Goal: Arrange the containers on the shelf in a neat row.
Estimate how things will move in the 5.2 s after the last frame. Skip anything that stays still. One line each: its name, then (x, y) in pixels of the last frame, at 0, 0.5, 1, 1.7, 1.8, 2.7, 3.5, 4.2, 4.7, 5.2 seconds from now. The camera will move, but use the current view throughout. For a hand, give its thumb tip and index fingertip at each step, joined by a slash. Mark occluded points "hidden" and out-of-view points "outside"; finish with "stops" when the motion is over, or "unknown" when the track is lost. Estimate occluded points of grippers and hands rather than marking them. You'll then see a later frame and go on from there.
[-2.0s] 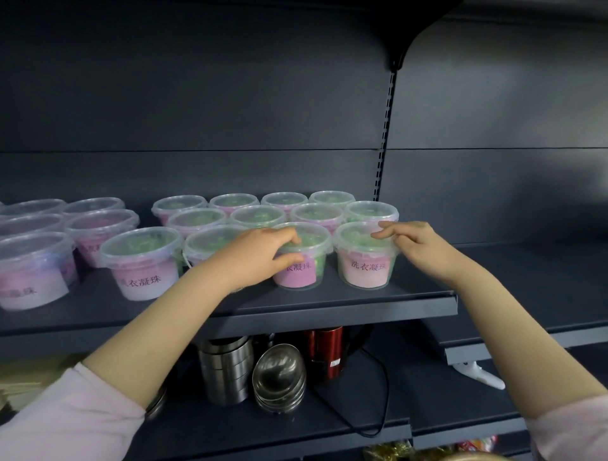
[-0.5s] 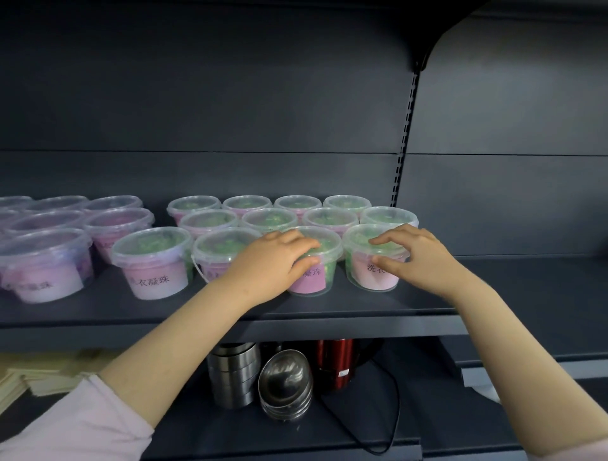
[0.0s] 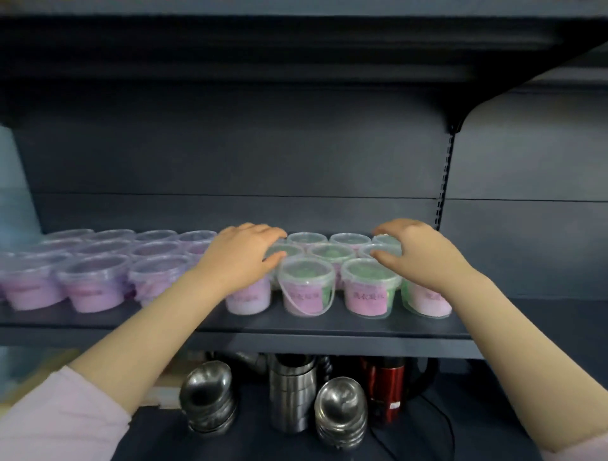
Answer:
pink laundry pod tub: (33, 280) (33, 280) (33, 280) (33, 280) (33, 280) (33, 280) outside outside outside outside
pink laundry pod tub: hidden hidden outside (10, 255) (5, 256) (14, 256) (14, 256) outside outside outside
left hand: (285, 250)/(285, 230) outside outside outside outside outside outside outside outside outside
right hand: (371, 249)/(370, 232) (135, 263)/(147, 241) (16, 245)/(34, 233) (21, 247)/(36, 253) (17, 252)/(24, 253) outside/(11, 249) outside/(7, 249) outside/(13, 249) outside/(7, 260) outside/(11, 267)

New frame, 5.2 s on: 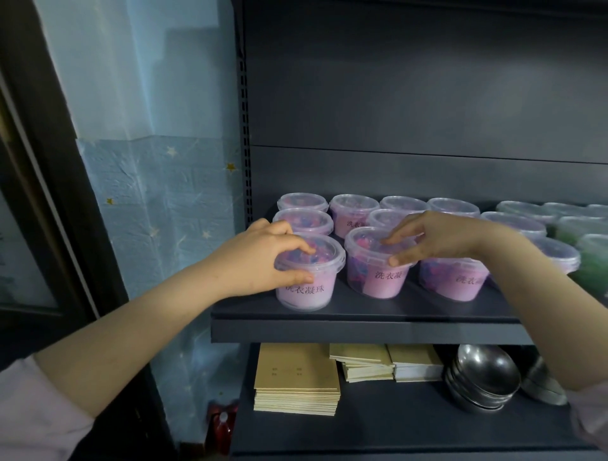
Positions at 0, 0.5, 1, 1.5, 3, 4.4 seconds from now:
pink laundry pod tub: (378, 262) (380, 277) (386, 274) stops
pink laundry pod tub: (389, 220) (389, 220) (389, 226) (370, 226) (366, 224) (390, 225)
left hand: (314, 279)/(316, 253) (312, 279)/(315, 253) (325, 228)/(323, 226) (331, 236)/(325, 217) (352, 224)/(346, 205) (409, 235)/(406, 227)
right hand: (391, 265)/(378, 249) (384, 276)/(383, 259) (391, 219)/(390, 225) (371, 213)/(368, 226) (432, 230)/(418, 226) (483, 212)/(465, 219)

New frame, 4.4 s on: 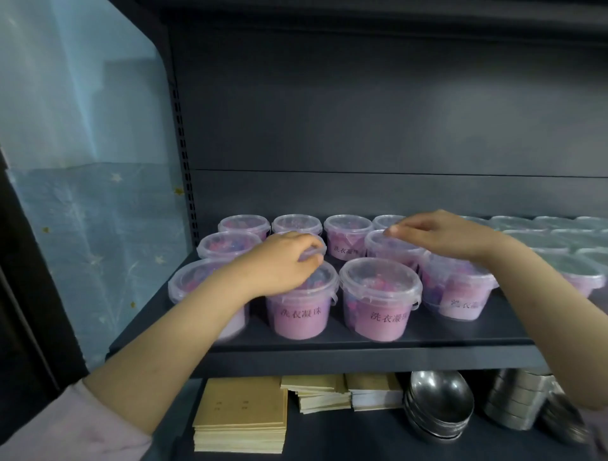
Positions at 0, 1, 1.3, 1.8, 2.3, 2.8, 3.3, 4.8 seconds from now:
pink laundry pod tub: (458, 286) (458, 286) (458, 286) (458, 286) (455, 282) (461, 293) (469, 294) (459, 294)
pink laundry pod tub: (306, 245) (295, 241) (294, 240) (292, 243) stops
pink laundry pod tub: (394, 248) (353, 247) stops
pink laundry pod tub: hidden hidden hidden (447, 239) (447, 239) (447, 239) (449, 241) (412, 242)
left hand: (320, 255)/(323, 247) (318, 248)/(317, 241) (317, 248)/(315, 241) (317, 247)/(314, 239) (406, 272)/(402, 256) (407, 278)/(391, 277) stops
right hand: (388, 229)/(379, 236) (353, 238)/(363, 251) (368, 242)/(354, 240) (375, 282)/(356, 266) (466, 270)/(452, 258) (463, 285)/(463, 279) (478, 248)/(454, 244) (475, 289)/(456, 276)

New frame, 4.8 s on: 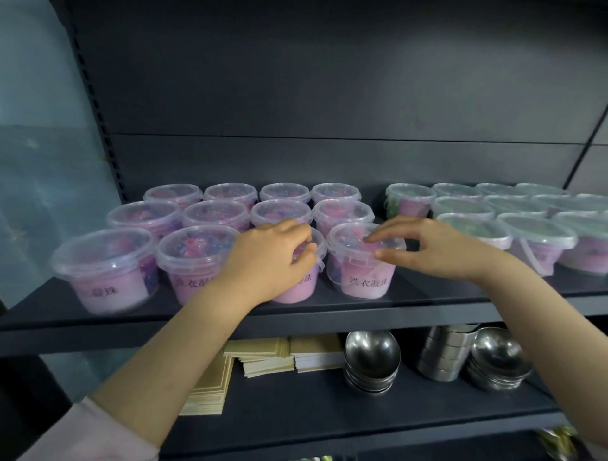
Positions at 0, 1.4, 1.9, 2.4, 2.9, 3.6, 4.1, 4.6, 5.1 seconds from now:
pink laundry pod tub: (296, 269) (273, 256) stops
pink laundry pod tub: (363, 260) (375, 266) (374, 264) stops
green laundry pod tub: (475, 240) (442, 261) (439, 259) stops
green laundry pod tub: (463, 208) (463, 208) (463, 208) (463, 208) (462, 221) (405, 215) (397, 214) (402, 213) (402, 213)
green laundry pod tub: (409, 200) (409, 200) (409, 200) (409, 200) (409, 200) (409, 200) (409, 200) (409, 199) (379, 193)
left hand: (310, 244)/(300, 247) (385, 238)/(383, 241) (392, 237)/(382, 244) (395, 235)/(386, 244) (376, 212)/(372, 211) (387, 220)/(372, 204) stops
right hand: (373, 255)/(360, 243) (444, 254)/(435, 242) (444, 252)/(431, 233) (440, 254)/(438, 246) (462, 202)/(454, 203) (417, 206)/(405, 215) (407, 224)/(390, 213) (411, 185)/(407, 190) (381, 186)/(378, 197)

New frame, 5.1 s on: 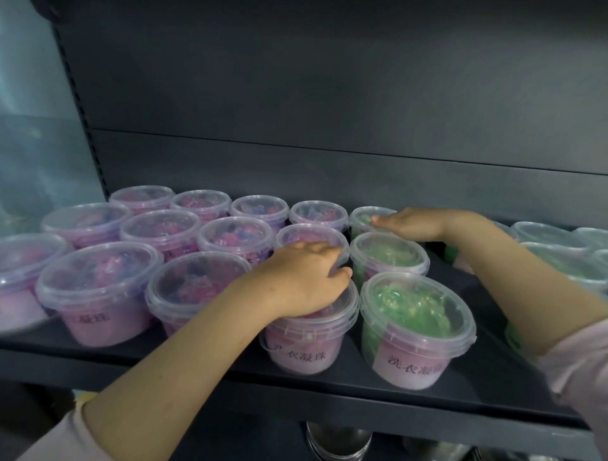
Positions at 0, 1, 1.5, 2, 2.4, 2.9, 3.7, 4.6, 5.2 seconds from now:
pink laundry pod tub: (308, 328) (308, 328) (308, 328) (308, 328) (307, 325) (307, 324) (291, 302) stops
green laundry pod tub: (415, 330) (409, 338) (399, 347) (399, 347) (405, 340) stops
green laundry pod tub with hanging handle: (590, 350) (590, 350) (590, 350) (590, 350) (590, 350) (590, 350) (577, 335) (513, 344) (508, 340)
green laundry pod tub: hidden (558, 266) (558, 266) (558, 266) (558, 266) (558, 266) (558, 266) (558, 266) (560, 288)
left hand: (350, 266)/(343, 240) (342, 305)/(345, 291) (293, 307)/(307, 255) (253, 311)/(252, 288) (319, 328)/(331, 295) (319, 325)/(327, 294) (464, 290)/(439, 264) (462, 287)/(431, 274) (468, 256)/(441, 226)
right hand: (366, 215)/(370, 226) (419, 346)/(396, 305) (376, 337)/(362, 287) (329, 329)/(325, 303) (400, 342)/(388, 302) (409, 355)/(393, 311) (576, 320)/(538, 292) (527, 348)/(500, 313) (537, 264)/(522, 247)

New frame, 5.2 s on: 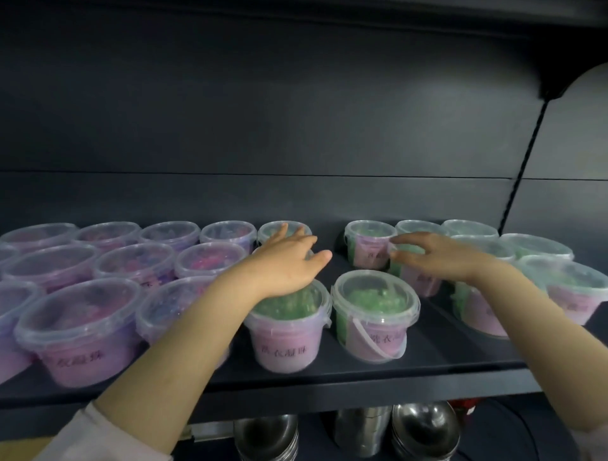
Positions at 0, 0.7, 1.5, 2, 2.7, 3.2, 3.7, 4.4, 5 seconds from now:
green laundry pod tub: (418, 268) (377, 258) (349, 258) (349, 258) (349, 258) (349, 258) (349, 258) (347, 258) (346, 265)
green laundry pod tub: (370, 243) (370, 243) (370, 243) (370, 243) (337, 231) stops
left hand: (329, 250)/(317, 230) (325, 267)/(313, 250) (323, 263)/(311, 247) (330, 261)/(314, 243) (309, 247)/(298, 233) (309, 246)/(299, 233) (310, 246)/(298, 233) (322, 258)/(311, 271) (310, 314)/(308, 299)
right hand: (389, 251)/(385, 239) (369, 260)/(362, 252) (364, 281)/(348, 259) (376, 305)/(351, 276) (329, 220)/(334, 229) (320, 226)/(322, 230) (331, 216)/(328, 232) (351, 241)/(346, 259) (372, 327)/(354, 294)

